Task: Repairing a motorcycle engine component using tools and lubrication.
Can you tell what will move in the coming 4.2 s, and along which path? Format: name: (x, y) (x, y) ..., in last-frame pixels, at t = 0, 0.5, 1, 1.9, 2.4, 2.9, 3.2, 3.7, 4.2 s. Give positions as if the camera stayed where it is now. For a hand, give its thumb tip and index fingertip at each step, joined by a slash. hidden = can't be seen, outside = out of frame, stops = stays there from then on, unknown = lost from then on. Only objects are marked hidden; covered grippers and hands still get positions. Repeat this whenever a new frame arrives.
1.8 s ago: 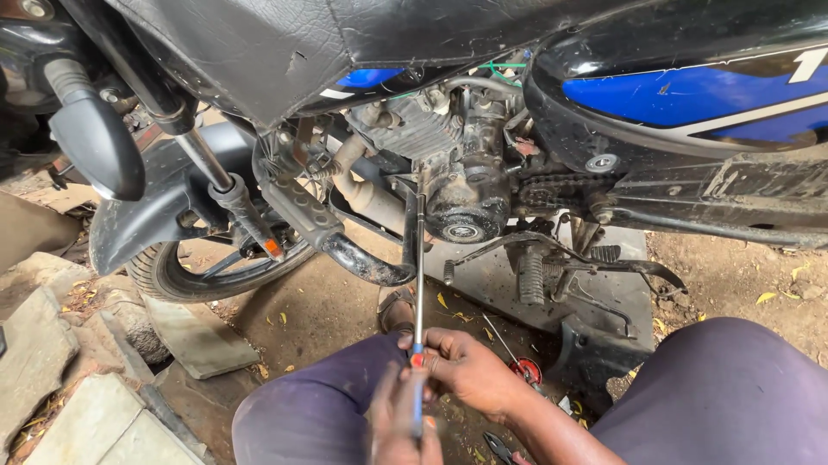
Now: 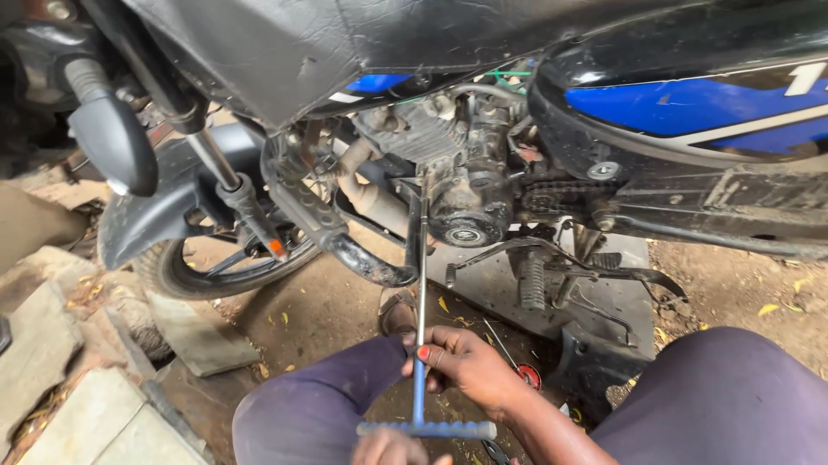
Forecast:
T-handle socket wrench with blue grip: (422, 316) (425, 315) (420, 323) (425, 325) (421, 321) (419, 327) (416, 321) (410, 317) (406, 321)
left hand: (442, 448)/(418, 428) (435, 420)/(441, 373) unknown
right hand: (420, 351)/(405, 347) (423, 348)/(407, 345) (419, 348)/(403, 348) (419, 348)/(402, 348) (412, 396)/(412, 368) (432, 434)/(446, 387) (439, 406)/(450, 385) (422, 426)/(437, 406) (402, 388)/(435, 400)

